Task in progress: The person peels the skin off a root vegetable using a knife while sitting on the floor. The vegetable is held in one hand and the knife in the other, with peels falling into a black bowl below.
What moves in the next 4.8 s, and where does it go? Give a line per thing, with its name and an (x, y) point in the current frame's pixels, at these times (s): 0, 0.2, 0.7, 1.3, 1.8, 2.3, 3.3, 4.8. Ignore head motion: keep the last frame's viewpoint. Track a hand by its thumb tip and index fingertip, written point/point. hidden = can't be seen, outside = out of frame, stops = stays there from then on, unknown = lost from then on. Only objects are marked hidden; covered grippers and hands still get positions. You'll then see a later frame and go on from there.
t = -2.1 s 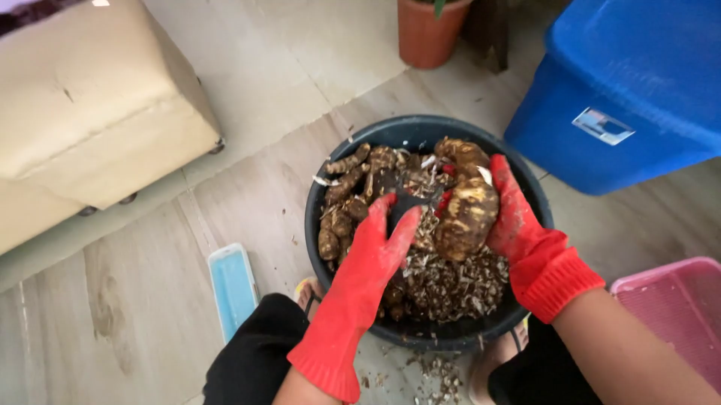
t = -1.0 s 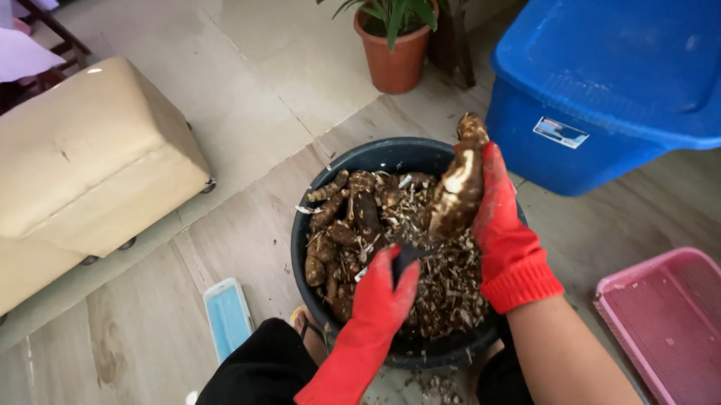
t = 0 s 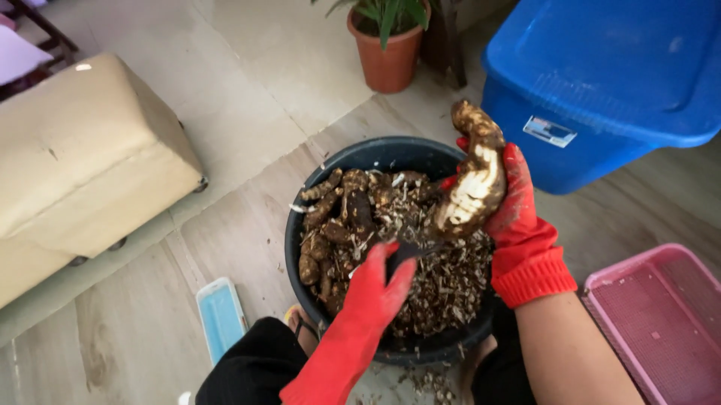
large curved taro root: (477, 178) (467, 182) (476, 181) (480, 176) (477, 177) (487, 176) (487, 178) (485, 194)
black peeler: (406, 252) (424, 195) (442, 191) (448, 224) (451, 207) (455, 199) (459, 198) (442, 207)
left hand: (416, 267)/(401, 248) (436, 213)/(418, 196) (463, 199)/(457, 190) (461, 237)/(442, 212) (470, 220)/(447, 197) (466, 213)/(444, 189) (471, 212)/(449, 190) (454, 223)/(433, 197)
right hand: (517, 146)/(465, 139) (499, 147)/(451, 149) (511, 148)/(463, 143) (519, 145)/(485, 142) (502, 145)/(474, 149) (495, 148)/(473, 154) (491, 153)/(470, 162) (506, 153)/(478, 155)

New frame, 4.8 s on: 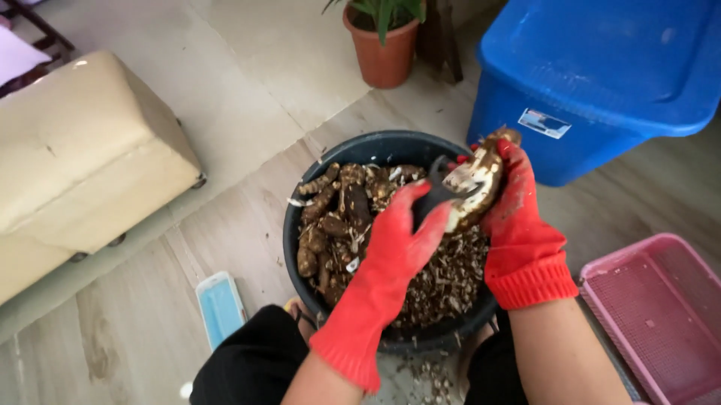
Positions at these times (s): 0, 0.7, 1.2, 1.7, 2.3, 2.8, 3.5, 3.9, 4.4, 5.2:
large curved taro root: (479, 182) (475, 181) (479, 153) (463, 158) (475, 158) (464, 162) (497, 156) (489, 159) (491, 151) (484, 161)
black peeler: (436, 195) (402, 252) (431, 207) (436, 193) (426, 226) (435, 218) (445, 206) (452, 193) (463, 162) (442, 209)
left hand: (448, 210)/(428, 185) (416, 262)/(399, 245) (449, 218)/(442, 211) (442, 203)/(434, 161) (430, 245)/(419, 218) (441, 234)/(420, 195) (454, 225)/(438, 184) (462, 202)/(445, 157) (470, 175)/(445, 134) (451, 220)/(432, 180)
right hand: (499, 141)/(472, 144) (511, 135)/(488, 143) (496, 106)/(476, 122) (475, 129)/(475, 131) (503, 122)/(469, 127) (469, 118)/(491, 127) (546, 123)/(491, 122) (535, 131)/(497, 119) (506, 108)/(468, 128) (517, 141)/(488, 127)

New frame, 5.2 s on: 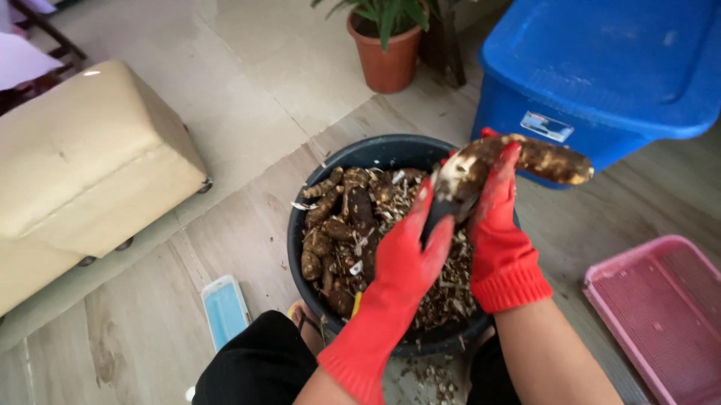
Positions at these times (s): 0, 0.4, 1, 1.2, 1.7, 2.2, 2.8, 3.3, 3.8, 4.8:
large curved taro root: (482, 163) (482, 162) (490, 166) (503, 167) (509, 173) (467, 158) (470, 155) (475, 149) (477, 147) (474, 154)
black peeler: (442, 210) (442, 189) (438, 204) (411, 251) (406, 260) (434, 219) (433, 208) (429, 181) (446, 186) (441, 173)
left hand: (450, 221)/(431, 182) (452, 204)/(434, 175) (446, 214)/(432, 177) (419, 261)/(408, 237) (411, 267)/(400, 238) (466, 226)/(437, 203) (436, 217)/(430, 191) (440, 184)/(427, 163) (457, 194)/(440, 164) (456, 185)/(440, 153)
right hand: (515, 143)/(487, 130) (513, 143)/(484, 127) (537, 149)/(494, 129) (562, 150)/(517, 126) (570, 155)/(521, 137) (497, 137)/(434, 145) (492, 126)/(478, 140) (510, 121)/(466, 126) (497, 142)/(487, 134) (498, 155)/(496, 141)

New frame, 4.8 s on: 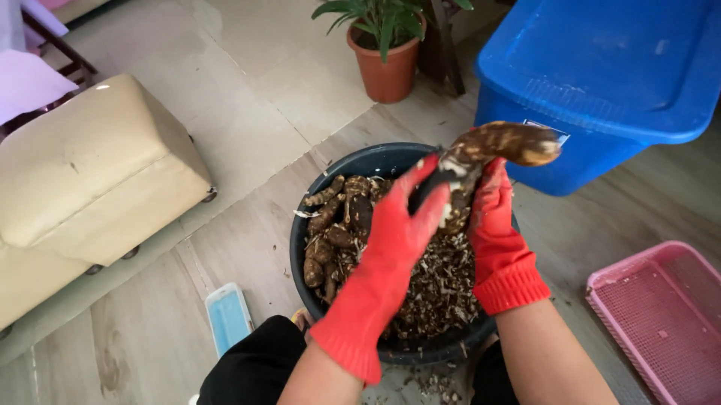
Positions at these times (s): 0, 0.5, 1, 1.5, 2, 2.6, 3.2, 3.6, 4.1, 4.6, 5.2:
large curved taro root: (471, 163) (476, 160) (476, 174) (461, 182) (446, 182) (456, 184) (465, 185) (455, 184) (463, 181) (471, 182) (495, 182)
black peeler: (436, 182) (446, 177) (413, 239) (411, 242) (429, 202) (421, 217) (419, 239) (429, 215) (434, 227) (425, 249) (396, 263)
left hand: (450, 194)/(435, 163) (458, 187)/(441, 156) (422, 250)/(409, 221) (421, 258)/(411, 230) (438, 210)/(420, 183) (439, 234)/(426, 203) (435, 253)/(425, 221) (443, 230)/(431, 198) (444, 243)/(433, 206) (435, 264)/(424, 230) (408, 286)/(400, 253)
right hand: (494, 164)/(493, 150) (493, 150)/(457, 151) (492, 141)/(486, 132) (481, 152)/(489, 147) (479, 149)/(436, 157) (496, 155)/(464, 162) (505, 152)/(485, 161) (473, 158)/(475, 161) (480, 154)/(481, 160) (508, 149)/(502, 158) (551, 152)/(498, 159)

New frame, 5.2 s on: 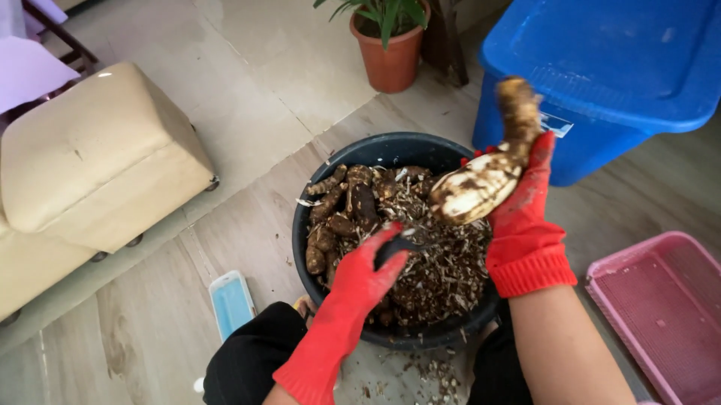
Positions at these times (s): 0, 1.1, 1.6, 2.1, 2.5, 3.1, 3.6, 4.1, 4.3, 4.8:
large curved taro root: (496, 166) (447, 205) (448, 207) (442, 214) (441, 215) (466, 203) (462, 210) (456, 209) (455, 204) (451, 166)
black peeler: (397, 246) (407, 275) (417, 276) (413, 273) (410, 236) (420, 270) (420, 282) (436, 275) (402, 279) (380, 219)
left hand: (408, 269)/(401, 238) (419, 287)/(409, 249) (425, 289)/(414, 265) (418, 286)/(407, 265) (420, 242)/(418, 226) (435, 291)/(424, 264) (433, 300)/(420, 275) (446, 278)/(434, 249) (423, 281)/(409, 250) (403, 223)/(397, 192)
right hand: (552, 137)/(500, 144) (473, 198)/(429, 201) (473, 197)/(440, 196) (470, 206)/(433, 207) (457, 194)/(431, 205) (471, 191)/(439, 193) (492, 204)/(454, 194) (484, 207)/(447, 199) (490, 199)/(448, 189) (470, 150)/(448, 133)

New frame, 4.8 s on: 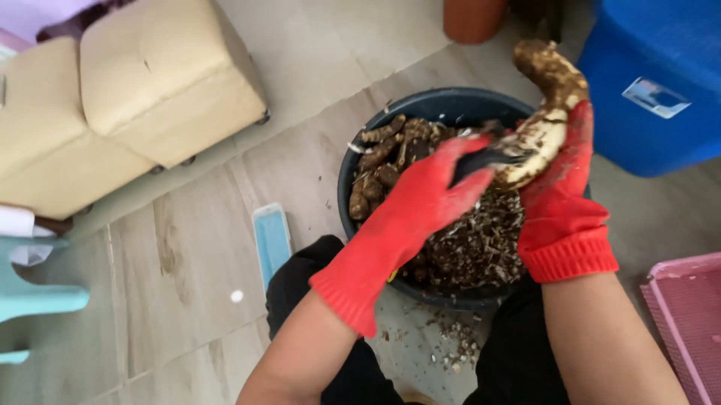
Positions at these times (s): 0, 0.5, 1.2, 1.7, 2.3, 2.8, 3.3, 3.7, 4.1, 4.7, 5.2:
large curved taro root: (550, 121) (560, 110) (577, 116) (546, 123) (557, 123) (537, 128) (560, 131) (561, 127) (538, 134) (580, 121) (622, 118)
black peeler: (479, 160) (385, 190) hidden hidden (406, 220) (406, 220) (406, 220) (406, 220) hidden hidden hidden
white peeler: (407, 215) (407, 215) (402, 199) (464, 144) (544, 137) (520, 147) (542, 153) (556, 128) (508, 162) (511, 146) (494, 178)
left hand: (487, 174)/(483, 141) (390, 197)/(379, 185) (384, 202)/(381, 208) (449, 176)/(453, 149) (515, 165)/(529, 131) (493, 179)/(503, 149) (519, 181)/(526, 154) (530, 163)/(539, 133) (482, 191)/(488, 169) (488, 172)/(494, 149) (490, 202)/(497, 179)
right hand: (584, 104)/(555, 83) (597, 87)/(554, 95) (618, 97)/(573, 100) (579, 96)/(530, 103) (587, 107)/(539, 111) (558, 107)/(517, 115) (596, 96)/(548, 96) (603, 113)/(548, 106) (574, 111)/(519, 109) (624, 113)/(571, 100) (679, 113)/(617, 95)

